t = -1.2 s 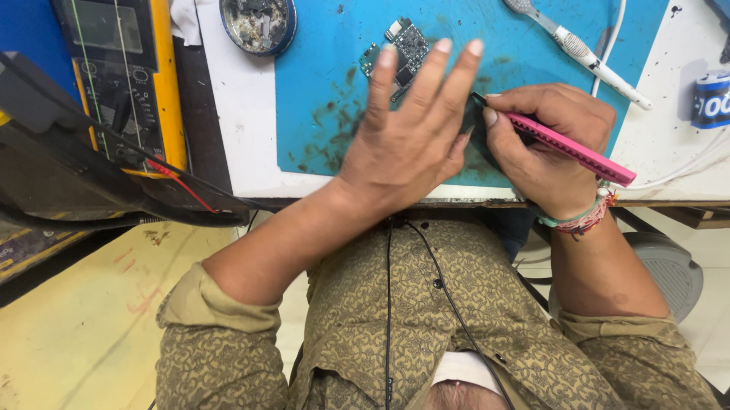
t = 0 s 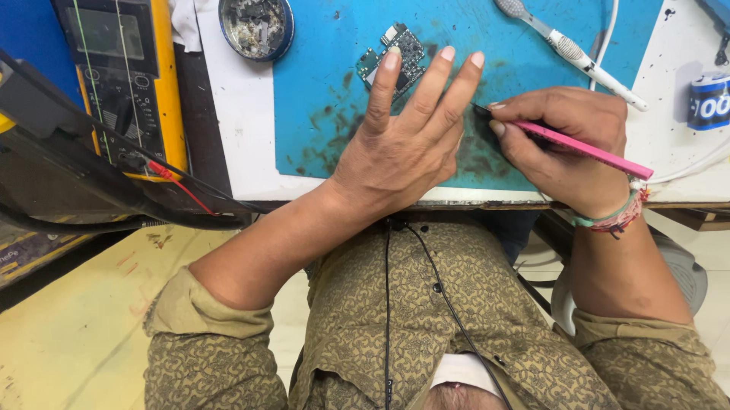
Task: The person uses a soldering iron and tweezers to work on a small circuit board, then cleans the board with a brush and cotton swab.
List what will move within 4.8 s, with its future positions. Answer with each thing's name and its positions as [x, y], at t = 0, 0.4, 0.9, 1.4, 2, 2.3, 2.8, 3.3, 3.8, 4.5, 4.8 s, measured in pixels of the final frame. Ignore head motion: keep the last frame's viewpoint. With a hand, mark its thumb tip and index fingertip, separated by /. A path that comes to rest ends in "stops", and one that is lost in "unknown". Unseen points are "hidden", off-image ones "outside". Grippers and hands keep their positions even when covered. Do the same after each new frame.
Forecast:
pink utility knife: [567, 142] [666, 126] [694, 13] stops
white toothbrush: [569, 49] [569, 49] [573, 40] [625, 63] [561, 78] [586, 64] [542, 125] [547, 124] [550, 122] [546, 123] [563, 111]
left hand: [434, 135]/[434, 107] [451, 142]/[447, 95] [466, 144]/[462, 84] [465, 143]/[465, 83] [466, 141]/[465, 91] [464, 144]/[461, 112] [466, 150]/[460, 116] stops
right hand: [498, 123]/[500, 108] [594, 97]/[582, 121] [588, 78]/[594, 62] [563, 84]/[606, 32] [492, 92]/[551, 32] [558, 76]/[569, 43] [527, 132]/[517, 117] [536, 127]/[529, 119] [539, 129]/[533, 118] [538, 114]/[533, 117] [549, 118]/[546, 113]

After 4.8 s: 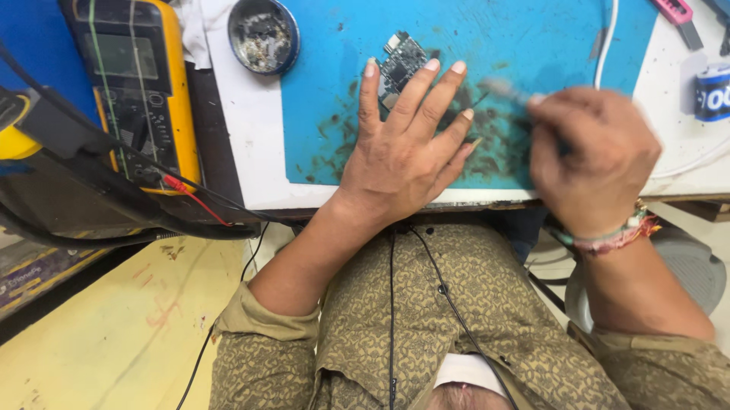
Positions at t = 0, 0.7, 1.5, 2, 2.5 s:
white toothbrush: [555, 110] [539, 134] [532, 134] [521, 155] [526, 139]
left hand: [464, 151]/[457, 121] [478, 89]/outside [475, 98]/outside unknown
right hand: [543, 118]/[540, 113] [519, 134]/[514, 125] [516, 137]/[510, 133] [517, 145]/[504, 142] [515, 141]/[503, 133]

